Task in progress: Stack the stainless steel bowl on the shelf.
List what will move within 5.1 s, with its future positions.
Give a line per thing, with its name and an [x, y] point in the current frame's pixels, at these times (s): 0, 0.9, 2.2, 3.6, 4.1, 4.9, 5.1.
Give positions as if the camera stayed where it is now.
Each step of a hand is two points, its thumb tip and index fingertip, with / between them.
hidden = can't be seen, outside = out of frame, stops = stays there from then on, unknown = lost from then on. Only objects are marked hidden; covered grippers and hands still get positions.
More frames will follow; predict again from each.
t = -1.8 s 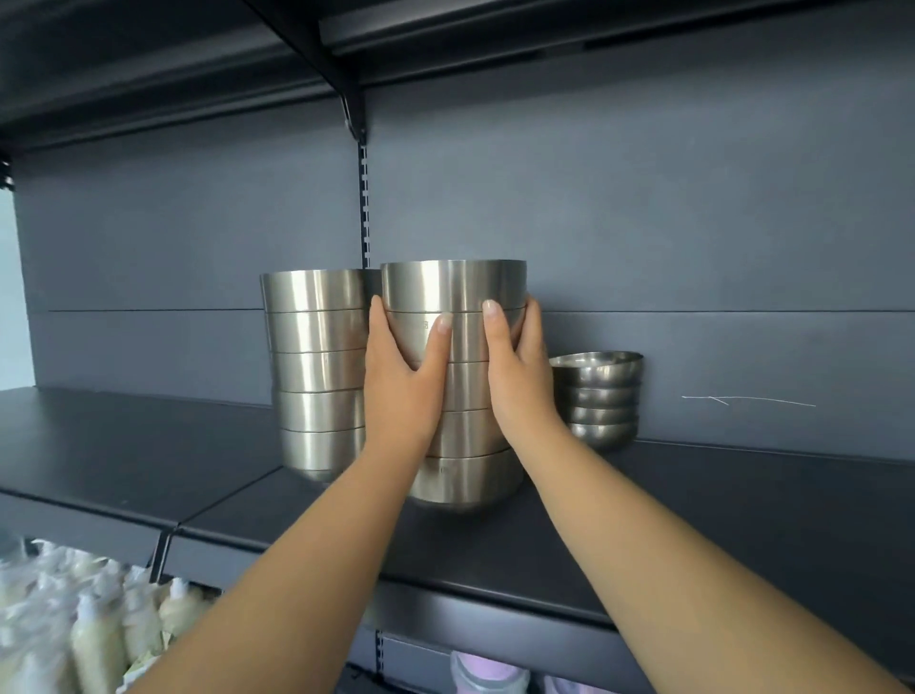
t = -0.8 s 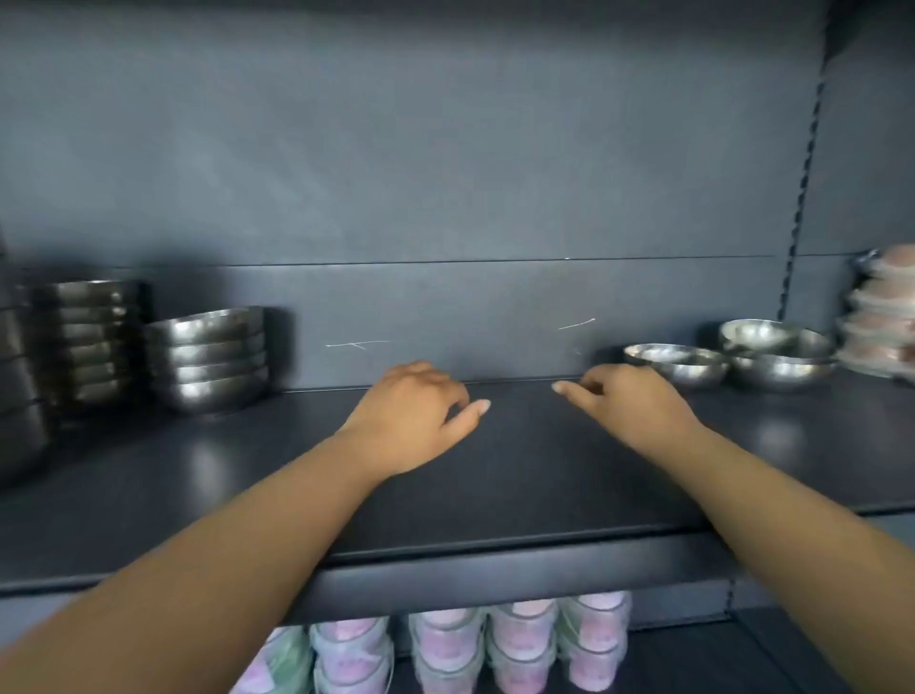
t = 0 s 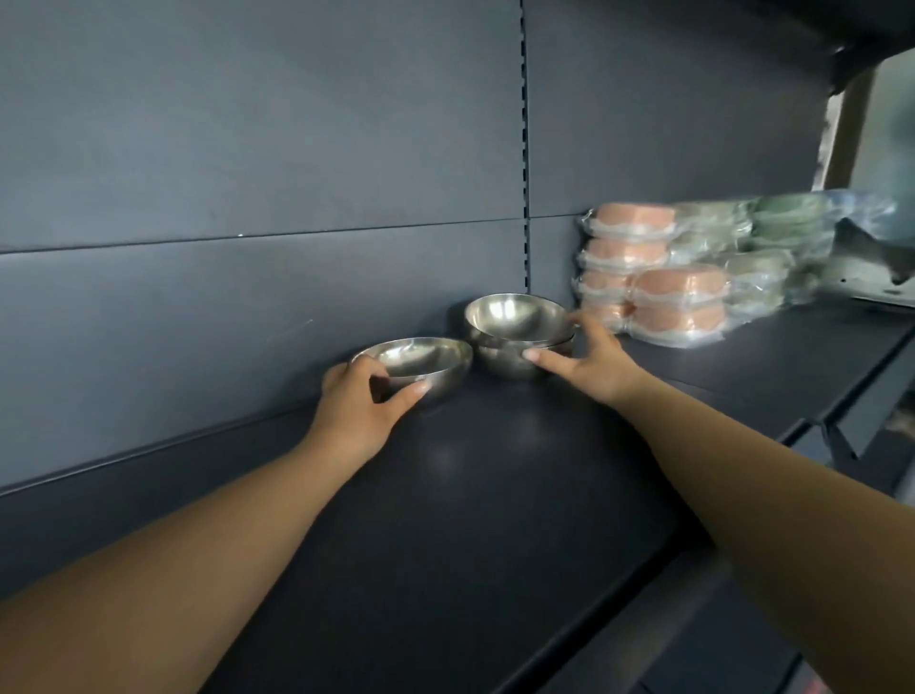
single small steel bowl: [415, 368] [444, 353] [452, 342] outside outside outside outside
pair of nested small steel bowls: [519, 336] [456, 407] [457, 408] outside outside outside outside
left hand: [419, 381]/[390, 377] [434, 344]/[407, 311] [439, 375]/[430, 343] outside unknown
right hand: [520, 353]/[548, 321] [472, 384]/[497, 313] [485, 372]/[474, 332] outside unknown

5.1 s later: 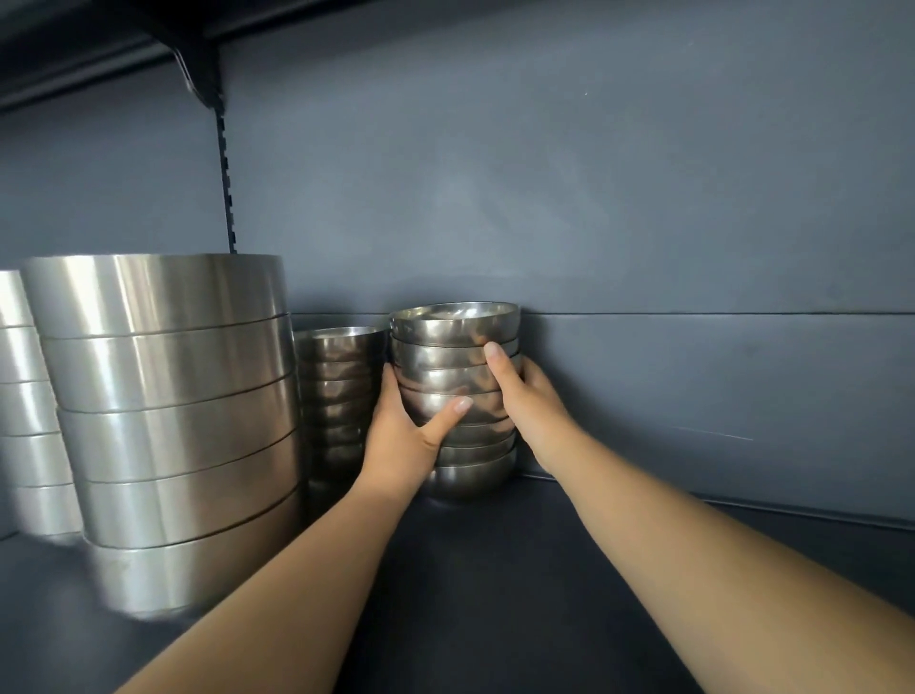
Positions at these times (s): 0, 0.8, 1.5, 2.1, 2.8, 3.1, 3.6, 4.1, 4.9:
tall stack of large steel bowls: [172, 429] [172, 429] [182, 428] outside outside outside outside outside outside
single small steel bowl: [455, 325] [510, 316] stops
pair of nested small steel bowls: [456, 378] [510, 351] stops
left hand: [477, 396]/[422, 351] [317, 571]/[344, 493] [100, 449]/[117, 422] outside outside outside outside outside outside
right hand: [481, 341]/[478, 354] [444, 368]/[469, 379] [206, 436]/[305, 397] outside/[175, 437] outside outside outside outside outside

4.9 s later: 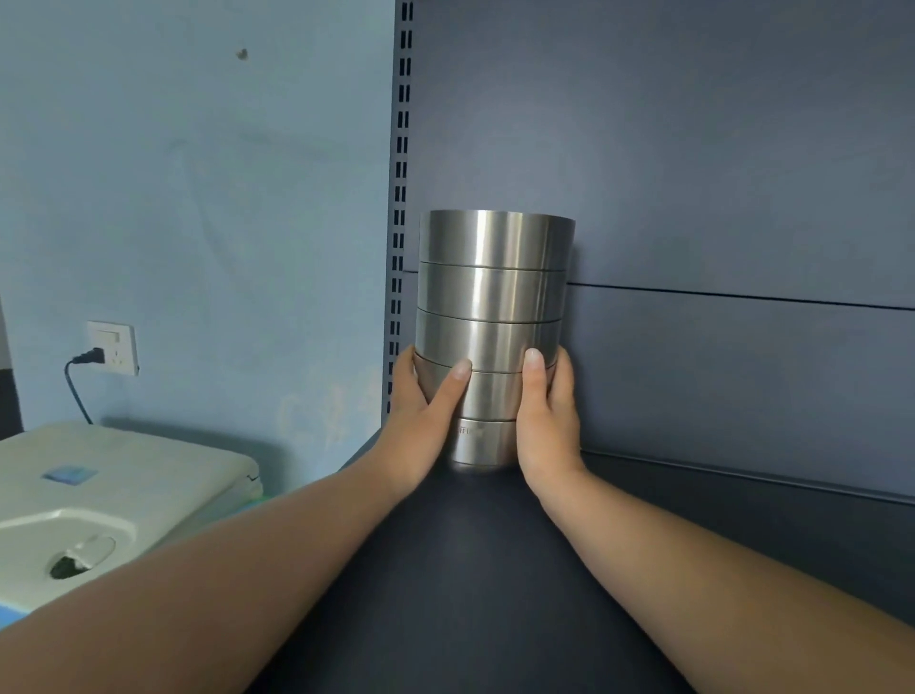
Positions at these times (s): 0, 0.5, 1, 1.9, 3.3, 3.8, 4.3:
left hand: [475, 346]/[411, 330] [468, 351]/[413, 331] [503, 494]/[466, 456] unknown
right hand: [531, 349]/[557, 336] [525, 357]/[556, 346] [613, 462]/[610, 493] unknown

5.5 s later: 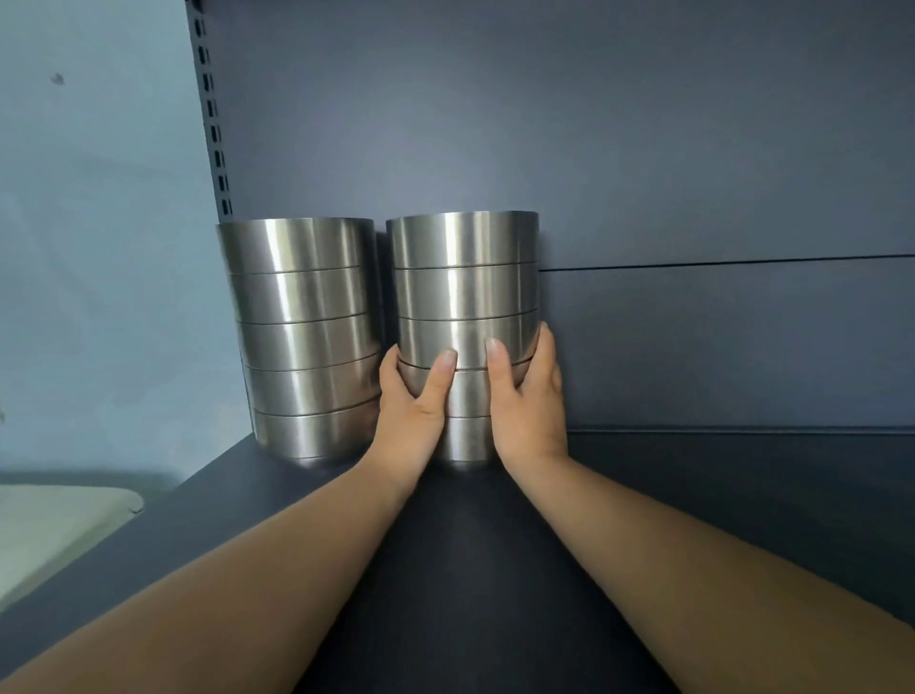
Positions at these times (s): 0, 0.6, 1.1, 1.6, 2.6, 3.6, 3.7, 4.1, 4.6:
stack of six small steel bowls: outside outside outside outside outside outside outside outside [677, 382]
left hand: [455, 343]/[395, 335] [471, 349]/[403, 336] [459, 435]/[431, 421] [862, 541]/[786, 527] outside outside outside outside [673, 324]/[627, 331]
right hand: [491, 335]/[544, 311] [514, 344]/[551, 323] [540, 427]/[545, 437] outside outside outside outside outside [778, 315]/[728, 331]

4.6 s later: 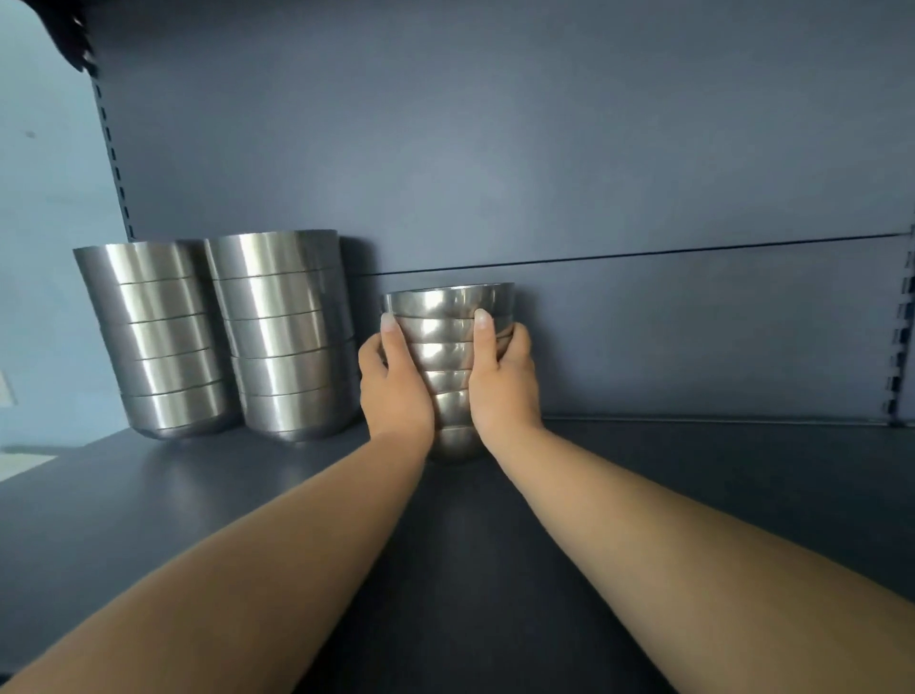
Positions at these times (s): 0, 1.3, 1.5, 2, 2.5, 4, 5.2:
stack of six small steel bowls: [450, 369] [432, 353] [419, 357] stops
stack of six small steel bowls: outside outside outside outside outside outside [567, 356]
left hand: [381, 319]/[393, 326] [365, 344]/[353, 353] [400, 392]/[405, 417] outside outside outside [559, 326]/[529, 347]
right hand: [481, 309]/[497, 324] [483, 353]/[490, 371] [543, 400]/[555, 455] outside unknown

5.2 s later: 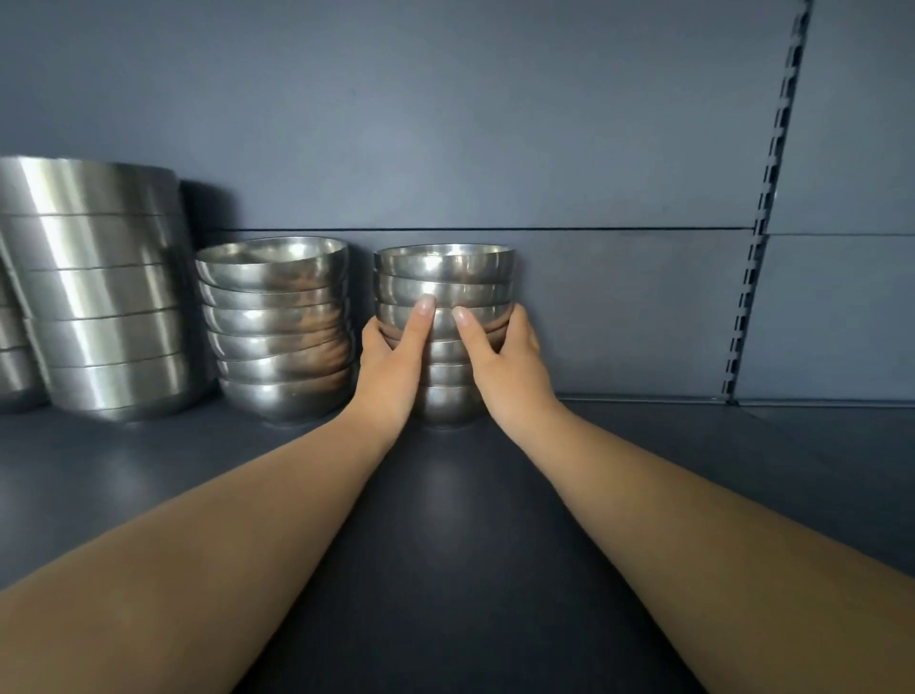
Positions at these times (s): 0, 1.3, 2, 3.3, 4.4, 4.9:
single small steel bowl: outside outside outside outside [624, 233] [640, 241]
pair of nested small steel bowls: outside outside outside outside [624, 280] [629, 286]
stack of four small steel bowls: outside outside outside outside [617, 366] [623, 371]
stack of six small steel bowls: [445, 332] [425, 334] stops
left hand: [425, 297]/[405, 320] outside outside outside [603, 278]/[572, 291] [576, 293]/[584, 297]
right hand: [455, 306]/[483, 314] outside outside outside [700, 263]/[660, 267] [699, 279]/[651, 295]

